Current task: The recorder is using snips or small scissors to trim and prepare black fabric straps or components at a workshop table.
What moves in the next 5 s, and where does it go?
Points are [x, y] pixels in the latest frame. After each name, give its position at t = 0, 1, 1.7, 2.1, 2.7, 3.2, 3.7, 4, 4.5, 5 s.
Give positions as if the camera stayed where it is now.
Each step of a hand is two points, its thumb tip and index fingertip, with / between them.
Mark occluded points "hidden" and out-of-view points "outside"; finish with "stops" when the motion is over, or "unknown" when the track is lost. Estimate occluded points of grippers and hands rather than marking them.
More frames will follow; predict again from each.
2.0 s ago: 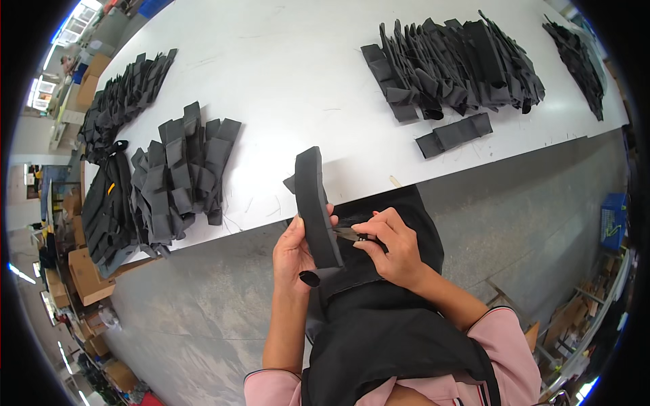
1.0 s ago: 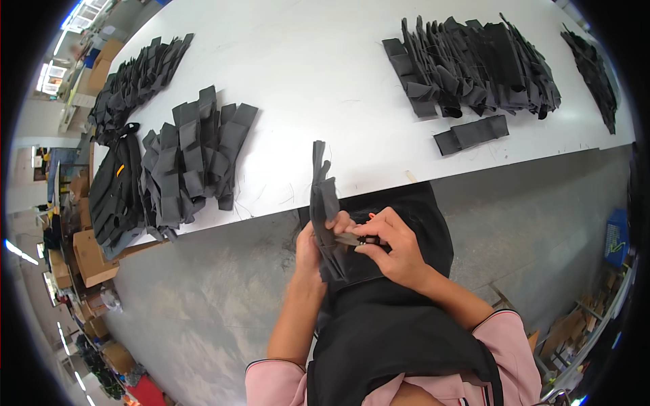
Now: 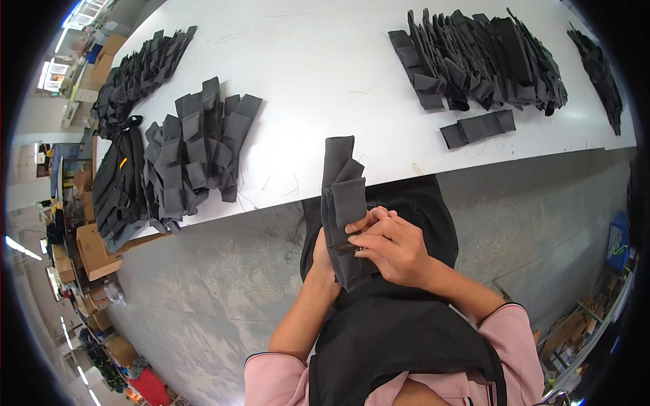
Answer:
dark grey fabric strap with loops: [343, 211] [341, 201] [353, 212] [358, 211] [361, 218] [379, 224] [381, 227] [377, 224] [367, 239] [363, 233]
thread snips with orange cord: [361, 249] [392, 220] [389, 205] [395, 209] [378, 210] [397, 169] [405, 177] [393, 164] [433, 174] [409, 189]
left hand: [347, 208]/[349, 230] [338, 206]/[344, 197] [350, 219]/[356, 210] [354, 222]/[359, 210] [361, 225]/[364, 213] [378, 240]/[384, 218] [375, 208]/[391, 195] [374, 215]/[386, 193] [364, 215]/[381, 189] [369, 218]/[380, 194]
right hand: [360, 252]/[358, 238] [387, 230]/[392, 203] [394, 210]/[393, 195] [397, 213]/[396, 199] [385, 217]/[379, 199] [383, 188]/[380, 175] [386, 191]/[387, 172] [377, 170]/[381, 167] [408, 170]/[416, 160] [410, 196]/[411, 179]

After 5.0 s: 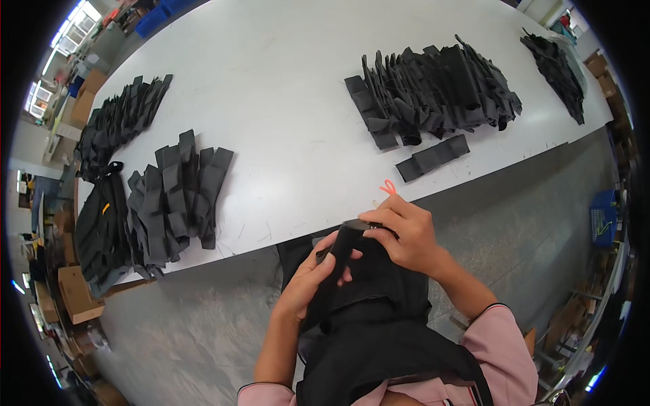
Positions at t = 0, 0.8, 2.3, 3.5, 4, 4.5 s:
dark grey fabric strap with loops: [331, 269] [332, 234] [323, 270] [324, 258] [328, 258] [329, 255]
thread snips with orange cord: [368, 225] [352, 211] [351, 223] [341, 243] [336, 248] [348, 246]
left hand: [334, 255]/[344, 232] [348, 254]/[311, 214] [309, 252]/[336, 247] [330, 253]/[330, 244] [335, 253]/[332, 244] [335, 256]/[333, 245]
right hand: [369, 231]/[367, 216] [336, 220]/[338, 217] [346, 233]/[348, 220] [346, 245]/[342, 234] [341, 249]/[335, 237] [346, 251]/[347, 238]

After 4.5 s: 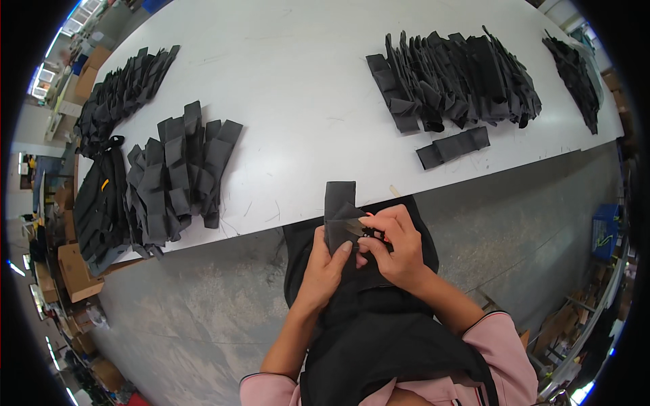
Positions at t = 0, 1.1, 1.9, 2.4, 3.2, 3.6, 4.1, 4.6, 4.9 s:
dark grey fabric strap with loops: [342, 240] [334, 239] [340, 244] [342, 246] [344, 247] [346, 248] [337, 238] [332, 235] [327, 236]
thread snips with orange cord: [366, 232] [369, 224] [369, 226] [355, 229] [360, 234] [363, 235] [378, 212] [359, 250] [359, 247]
left hand: [349, 241]/[347, 230] [336, 237]/[341, 230] [348, 248]/[346, 231] [350, 251]/[346, 233] [353, 253]/[349, 233] [354, 256]/[352, 236] [336, 238]/[343, 226] [326, 235]/[333, 217] [318, 237]/[329, 218]
right hand: [362, 237]/[365, 224] [369, 230]/[371, 214] [370, 227]/[370, 215] [364, 233]/[353, 217] [371, 237]/[360, 220] [369, 239]/[358, 220] [378, 223]/[375, 211] [367, 254]/[361, 240] [364, 254]/[363, 240]

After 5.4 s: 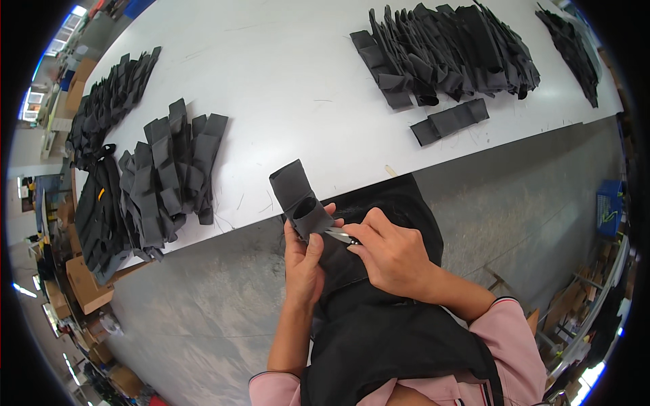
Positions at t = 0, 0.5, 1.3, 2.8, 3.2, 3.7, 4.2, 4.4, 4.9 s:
dark grey fabric strap with loops: [315, 223] [316, 225] [317, 223] [317, 224] [321, 227] [332, 241] [335, 246] [336, 243] [324, 224]
left hand: [318, 231]/[310, 206] [320, 234]/[303, 205] [318, 231]/[310, 205] [322, 233]/[308, 206] [317, 235]/[312, 213] [332, 245]/[331, 222] [338, 251]/[341, 229] [341, 248]/[342, 225] [322, 227]/[320, 206]
right hand: [358, 248]/[349, 230] [355, 244]/[349, 225] [355, 243]/[349, 224] [354, 244]/[350, 225] [361, 236]/[361, 222] [358, 244]/[347, 232] [360, 246]/[351, 237] [354, 241]/[347, 230] [368, 237]/[360, 228]

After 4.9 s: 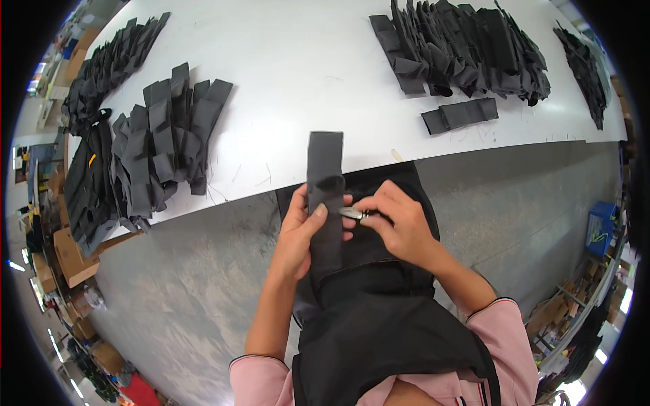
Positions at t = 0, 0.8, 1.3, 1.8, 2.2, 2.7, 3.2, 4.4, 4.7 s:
dark grey fabric strap with loops: [326, 201] [315, 188] [313, 185] [318, 188] stops
thread snips with orange cord: [360, 214] [357, 244] [360, 242] [339, 249] [357, 250] [349, 265] [367, 227] [365, 229] [351, 231]
left hand: [324, 204]/[323, 182] [305, 178]/[313, 168] [304, 175]/[309, 164] [309, 176]/[315, 168] [308, 177]/[320, 171] [307, 173]/[314, 162] [306, 171]/[310, 164] [311, 177]/[310, 164] [308, 179]/[310, 164]
right hand: [371, 220]/[364, 208] [368, 248]/[358, 237] [372, 247]/[362, 236] [352, 254]/[340, 241] [363, 253]/[355, 243] [349, 243]/[347, 241] [371, 236]/[368, 215] [371, 233]/[366, 219] [359, 239]/[353, 221]

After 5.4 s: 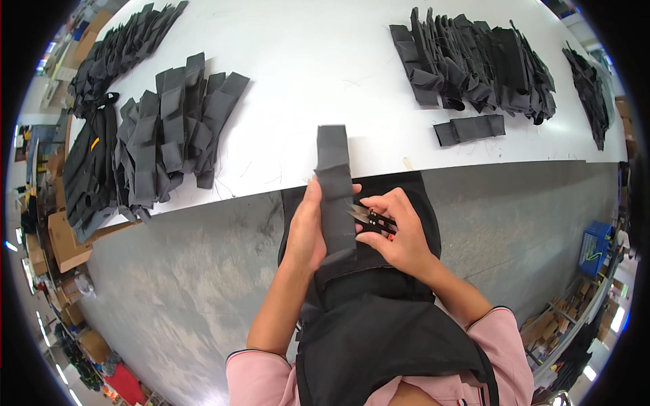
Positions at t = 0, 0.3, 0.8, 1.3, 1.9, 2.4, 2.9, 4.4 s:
dark grey fabric strap with loops: [336, 198] [358, 218] [358, 227] [345, 238] [344, 233] [346, 235] [336, 189] [336, 183]
thread snips with orange cord: [374, 219] [382, 210] [382, 169] [383, 222] [381, 218] [366, 221] [354, 252] [376, 194]
left hand: [318, 179]/[340, 173] [358, 235]/[338, 190] [369, 235]/[350, 224] [354, 229]/[347, 209] [355, 237]/[349, 217] [362, 256]/[350, 220] [313, 142]/[331, 138] [341, 191]/[339, 190]
right hand: [366, 230]/[369, 210] [374, 206]/[372, 196] [363, 174]/[364, 175] [378, 227]/[382, 207] [381, 224]/[382, 212] [372, 225]/[369, 213] [356, 245]/[348, 230] [379, 201]/[382, 182]

